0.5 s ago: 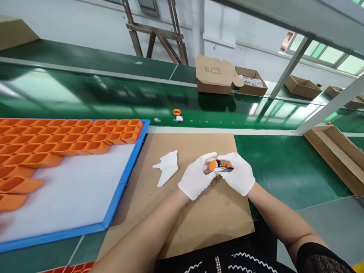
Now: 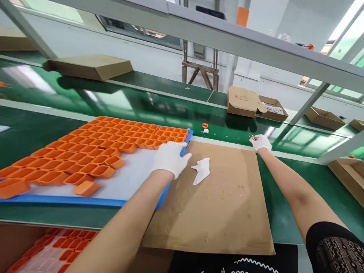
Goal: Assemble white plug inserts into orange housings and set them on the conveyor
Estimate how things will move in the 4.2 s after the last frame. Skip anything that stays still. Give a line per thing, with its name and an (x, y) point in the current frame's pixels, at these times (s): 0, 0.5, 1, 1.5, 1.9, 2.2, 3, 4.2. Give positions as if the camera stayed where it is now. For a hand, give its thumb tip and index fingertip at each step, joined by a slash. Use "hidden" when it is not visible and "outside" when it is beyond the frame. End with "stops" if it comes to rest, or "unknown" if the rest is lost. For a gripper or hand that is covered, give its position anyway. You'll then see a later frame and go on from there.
orange charger with plug cap: (238, 155) (233, 138) stops
orange housing shell: hidden (159, 146) (149, 187) (228, 187) (237, 180) (236, 182) (238, 184) (241, 172)
white insert wired to orange plug cap: (205, 128) (205, 128) (229, 144) (257, 163) (233, 183) (230, 191) (235, 195) (254, 185)
metal tweezers: (224, 152) (204, 128) (196, 126) (248, 174) (252, 178) (253, 178) (253, 182) (267, 182)

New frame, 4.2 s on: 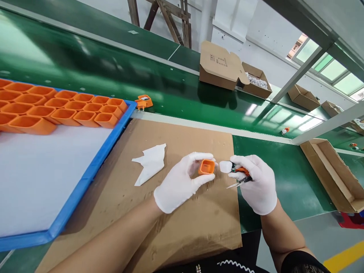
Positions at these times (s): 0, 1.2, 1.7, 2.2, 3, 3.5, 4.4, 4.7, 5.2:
orange housing shell: (207, 167) (208, 176) (209, 179) (207, 176) (210, 185) (202, 180) (206, 170) (200, 159) (206, 173)
white insert wired to orange plug cap: (231, 168) (221, 179) (220, 180) (217, 175) (216, 184) (208, 194) (214, 167) (233, 160) (222, 167)
metal tweezers: (239, 183) (230, 201) (226, 201) (242, 188) (236, 172) (216, 189) (227, 168) (261, 161) (232, 173)
left hand: (214, 174)/(209, 159) (213, 185)/(218, 171) (214, 187)/(220, 174) (215, 183)/(218, 170) (217, 194)/(223, 176) (215, 180)/(217, 159) (213, 173)/(216, 160) (205, 164)/(202, 151) (206, 172)/(215, 167)
right hand: (234, 167)/(230, 160) (228, 175)/(218, 172) (229, 176)/(221, 177) (219, 206)/(210, 168) (211, 190)/(214, 186) (203, 185)/(209, 184) (213, 170)/(209, 163) (234, 156)/(230, 150) (218, 173)/(214, 159)

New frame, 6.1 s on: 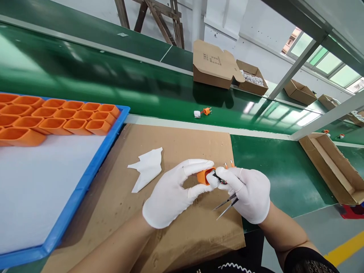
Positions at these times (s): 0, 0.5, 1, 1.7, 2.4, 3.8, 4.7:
orange housing shell: (204, 177) (204, 178) (205, 180) (206, 182) (207, 175) (208, 179) (208, 168)
metal tweezers: (227, 205) (222, 201) (223, 202) (221, 202) (239, 167) (231, 174) (231, 166)
left hand: (211, 182)/(212, 165) (211, 181)/(213, 168) (210, 180)/(213, 170) (212, 183)/(215, 171) (210, 179)/(212, 164) (209, 178)/(215, 167) (204, 173)/(207, 160)
right hand: (226, 178)/(213, 172) (232, 177)/(215, 169) (232, 177)/(216, 169) (231, 180)/(212, 170) (217, 174)/(212, 161) (212, 175)/(213, 184) (211, 165)/(210, 168)

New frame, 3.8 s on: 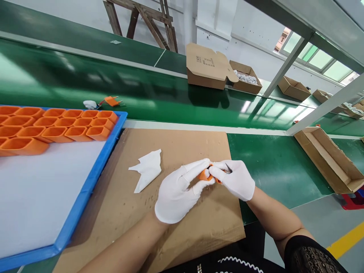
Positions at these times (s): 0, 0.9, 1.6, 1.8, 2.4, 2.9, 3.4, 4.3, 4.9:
orange housing shell: (205, 174) (205, 165) (199, 165) (201, 168) (203, 170) (205, 172) (201, 170) (179, 157) (185, 155)
white insert wired to orange plug cap: (213, 174) (214, 171) (204, 172) (205, 176) (207, 178) (209, 178) (209, 174) (185, 157) (171, 147)
metal tweezers: (227, 168) (227, 161) (215, 162) (224, 161) (224, 164) (226, 163) (220, 164) (212, 153) (209, 152)
left hand: (207, 174)/(212, 163) (202, 169)/(204, 158) (204, 171)/(205, 156) (206, 175)/(208, 160) (211, 178)/(209, 163) (210, 178)/(211, 164) (206, 176)/(211, 162) (176, 146)/(179, 149) (182, 149)/(181, 147)
right hand: (209, 171)/(211, 179) (208, 162)/(208, 165) (212, 154)/(218, 167) (210, 155)/(215, 170) (210, 158)/(216, 172) (219, 157)/(215, 166) (219, 160)/(214, 167) (213, 154)/(208, 154) (208, 152)/(206, 153)

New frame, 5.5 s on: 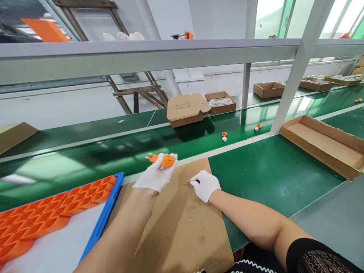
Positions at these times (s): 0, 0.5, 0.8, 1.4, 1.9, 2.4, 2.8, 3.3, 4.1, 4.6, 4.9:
orange housing shell: (168, 161) (170, 173) (166, 189) (179, 195) (179, 197) (182, 195) (186, 188) (182, 191) (172, 201) (174, 201) (177, 195)
white insert wired to orange plug cap: (154, 158) (155, 166) (149, 185) (189, 194) (184, 195) (188, 192) (190, 201) (185, 190) (192, 192) (193, 186) (193, 184)
metal tweezers: (192, 180) (194, 179) (196, 174) (194, 185) (194, 198) (196, 193) (199, 199) (199, 198) (199, 185) (203, 185) (205, 177)
left hand: (163, 155)/(167, 150) (162, 162)/(168, 157) (162, 179)/(164, 175) (184, 198)/(183, 185) (188, 198)/(186, 184) (189, 197)/(186, 182) (188, 194)/(186, 180) (185, 195)/(183, 182) (172, 205)/(187, 192) (179, 208)/(185, 196) (180, 198)/(180, 187)
right hand: (192, 182)/(190, 185) (192, 182)/(191, 185) (188, 176)/(190, 172) (187, 194)/(183, 188) (190, 200)/(182, 188) (189, 193)/(184, 192) (182, 194)/(189, 197) (191, 190)/(185, 186) (187, 196)/(188, 177) (195, 188)/(191, 178) (190, 186)/(191, 176)

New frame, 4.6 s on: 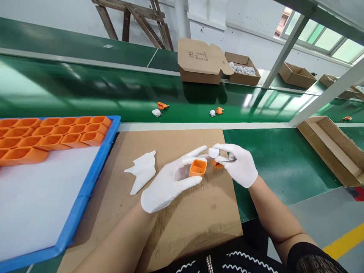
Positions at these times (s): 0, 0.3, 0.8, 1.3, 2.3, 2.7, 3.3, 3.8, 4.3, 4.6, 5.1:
orange housing shell: (198, 168) (195, 161) (197, 168) (198, 165) (199, 168) (201, 170) (201, 169) (205, 174) (201, 173) (200, 163) (199, 165)
white insert wired to orange plug cap: (215, 157) (216, 155) (215, 160) (219, 160) (210, 167) (211, 169) (211, 172) (214, 184) (208, 184) (206, 168) (205, 168)
metal tweezers: (226, 159) (231, 151) (222, 168) (229, 169) (213, 180) (210, 185) (227, 159) (226, 163) (217, 173) (229, 165) (228, 182)
left hand: (205, 176)/(207, 164) (200, 165)/(198, 153) (204, 177)/(207, 162) (199, 167)/(201, 154) (198, 169)/(206, 160) (201, 171)/(205, 162) (205, 172)/(207, 160) (206, 177)/(209, 161) (206, 173)/(207, 161) (199, 167)/(201, 153) unknown
right hand: (217, 159)/(213, 148) (216, 156)/(213, 145) (218, 164)/(207, 152) (222, 160)/(214, 148) (213, 163)/(211, 164) (216, 171)/(207, 163) (205, 170)/(200, 166) (204, 176)/(215, 178) (200, 173)/(204, 176) (216, 158)/(208, 158) (211, 180)/(210, 174)

